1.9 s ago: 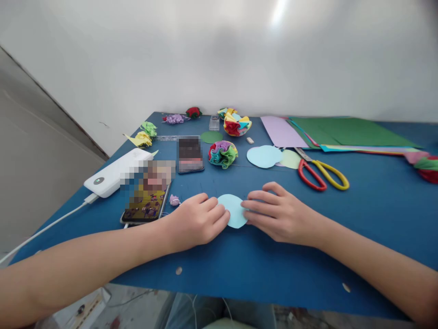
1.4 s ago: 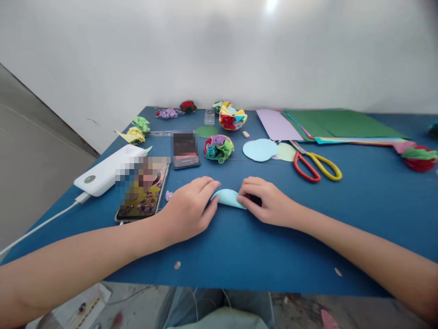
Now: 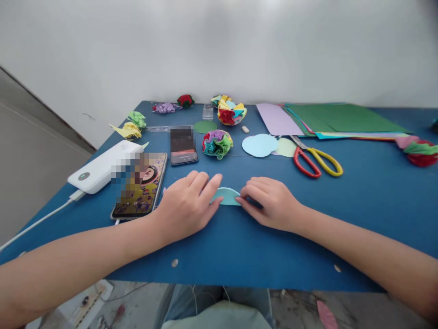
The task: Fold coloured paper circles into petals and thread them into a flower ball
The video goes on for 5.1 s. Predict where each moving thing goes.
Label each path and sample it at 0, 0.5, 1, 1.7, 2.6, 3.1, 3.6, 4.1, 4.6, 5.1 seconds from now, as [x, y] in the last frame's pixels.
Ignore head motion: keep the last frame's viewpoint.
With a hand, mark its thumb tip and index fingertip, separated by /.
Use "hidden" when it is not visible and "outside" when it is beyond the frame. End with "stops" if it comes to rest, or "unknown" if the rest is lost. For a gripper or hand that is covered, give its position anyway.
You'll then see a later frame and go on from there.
light blue paper circle: [227, 196] [233, 201] [231, 196] [231, 193] [230, 188] [230, 196] [224, 191] [227, 206] stops
green and purple paper flower ball: [217, 143] [217, 143] [217, 143] [217, 143] [217, 143] [217, 143] [217, 143] [217, 143] [212, 141] [202, 119]
left hand: [220, 202]/[219, 184] [217, 208]/[227, 206] [221, 210]/[221, 208] [224, 215]/[231, 204] [219, 188]/[222, 178] [230, 197]/[230, 208] [221, 181]/[220, 202] [227, 198]/[224, 211] [227, 199]/[224, 211] [222, 197]/[223, 210]
right hand: [242, 201]/[245, 200] [256, 220]/[249, 215] [248, 203]/[245, 204] [241, 193]/[245, 196] [252, 197]/[243, 193] [252, 197]/[243, 192] [234, 190]/[231, 194] [223, 167]/[229, 147] [210, 150]/[203, 131] [196, 127]/[196, 108]

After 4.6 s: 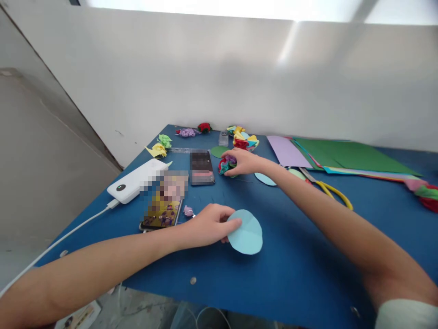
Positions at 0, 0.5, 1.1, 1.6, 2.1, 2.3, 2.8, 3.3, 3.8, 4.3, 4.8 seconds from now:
light blue paper circle: [244, 232] [246, 231] [238, 201] [244, 211] [241, 218] [243, 217] [242, 217] [246, 228] [247, 229] stops
green and purple paper flower ball: [229, 165] [220, 145] [226, 148] stops
left hand: [245, 222]/[241, 234] [240, 219]/[239, 232] [235, 199]/[233, 209] [240, 206]/[238, 220] [242, 207]/[244, 213] [244, 209]/[244, 215] [238, 215]/[235, 222] [249, 220]/[243, 226] [248, 222]/[243, 225] [252, 227]/[246, 227] [251, 232]/[238, 240]
right hand: [226, 173]/[221, 156] [214, 151]/[216, 135] [251, 213]/[243, 209] [260, 216]/[247, 209] [256, 219]/[242, 209] [256, 213]/[245, 207] [264, 224]/[247, 213] [266, 228]/[250, 219] [267, 230]/[252, 218] [266, 238]/[250, 224] [265, 231]/[249, 218]

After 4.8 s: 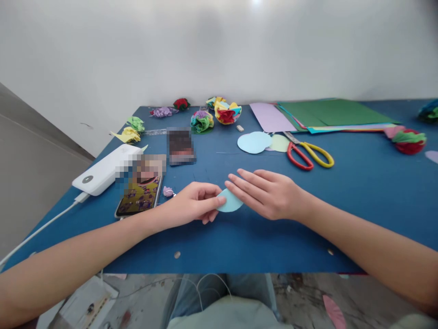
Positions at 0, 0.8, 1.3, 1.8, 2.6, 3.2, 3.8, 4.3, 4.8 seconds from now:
left hand: [229, 201]/[218, 212] [229, 198]/[225, 211] [230, 214]/[233, 211] [220, 204]/[231, 204] [217, 211]/[233, 202] [224, 204]/[228, 206] [230, 204]/[224, 217] [226, 208]/[220, 220] [226, 201]/[216, 219]
right hand: [246, 198]/[229, 188] [238, 205]/[226, 196] [239, 203]/[228, 194] [239, 211]/[228, 190] [237, 202]/[234, 202] [239, 198]/[235, 201] [236, 199]/[232, 201] [233, 201]/[230, 203] [243, 175]/[241, 180]

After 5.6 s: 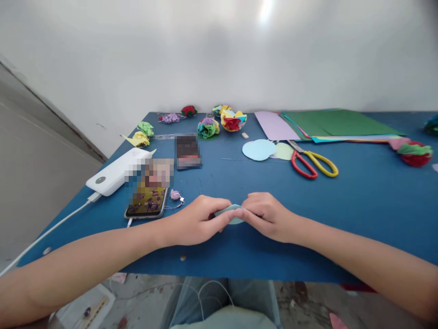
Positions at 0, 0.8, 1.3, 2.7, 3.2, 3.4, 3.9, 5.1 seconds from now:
light blue paper circle: [233, 213] [234, 215] [236, 217] [232, 219] [231, 207] [232, 195] [232, 196] [232, 204]
left hand: [236, 213]/[224, 227] [233, 217]/[221, 231] [231, 220]/[223, 231] [231, 212]/[218, 225] [229, 199]/[231, 204] [222, 189]/[230, 183] [220, 191]/[224, 187] [227, 205]/[231, 208]
right hand: [238, 212]/[255, 226] [240, 214]/[253, 223] [240, 215]/[243, 222] [237, 215]/[240, 220] [239, 207]/[250, 216] [242, 197]/[252, 208] [241, 197]/[253, 209] [237, 208]/[239, 198]

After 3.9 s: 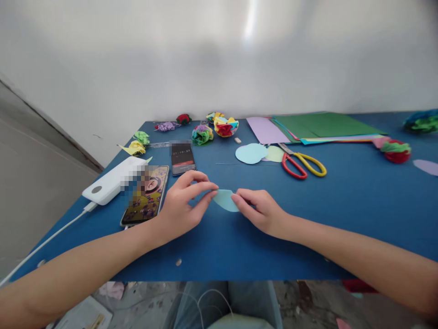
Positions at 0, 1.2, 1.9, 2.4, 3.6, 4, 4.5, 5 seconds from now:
light blue paper circle: [226, 199] [226, 207] [227, 213] [226, 212] [227, 214] [226, 214] [226, 206] [230, 213]
left hand: [214, 195]/[218, 191] [221, 208]/[225, 211] [222, 210]/[229, 214] [221, 211]/[229, 214] [222, 212]/[230, 212] [222, 213]/[230, 213] [221, 217]/[230, 207] [225, 216]/[231, 216]
right hand: [234, 201]/[247, 212] [231, 211]/[232, 201] [236, 214]/[233, 208] [232, 211]/[235, 210] [233, 210]/[234, 207] [234, 211]/[235, 209] [236, 209]/[236, 210] [237, 207]/[239, 207]

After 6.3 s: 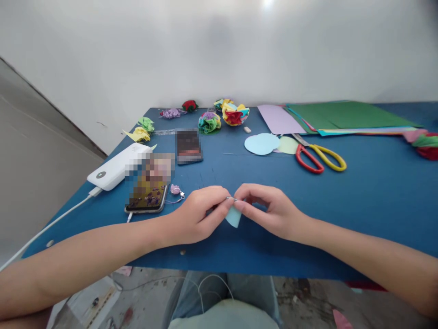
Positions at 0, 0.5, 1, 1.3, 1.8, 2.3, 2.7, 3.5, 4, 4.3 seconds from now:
light blue paper circle: [233, 213] [237, 200] [237, 205] [237, 206] [238, 207] [232, 203] [229, 205] [226, 196] [232, 193] [233, 194]
left hand: [231, 204]/[225, 215] [227, 195]/[220, 212] [231, 202]/[224, 216] [233, 201]/[228, 215] [234, 205]/[229, 215] [236, 211]/[226, 219] [236, 216]/[234, 227] [236, 200]/[227, 215] [226, 188]/[228, 179] [230, 197]/[229, 202]
right hand: [238, 205]/[237, 209] [245, 190]/[245, 196] [243, 198]/[243, 202] [240, 200]/[239, 205] [241, 201]/[243, 209] [237, 203]/[241, 210] [239, 209]/[236, 224] [251, 204]/[235, 202] [250, 211]/[242, 216] [246, 205]/[240, 203]

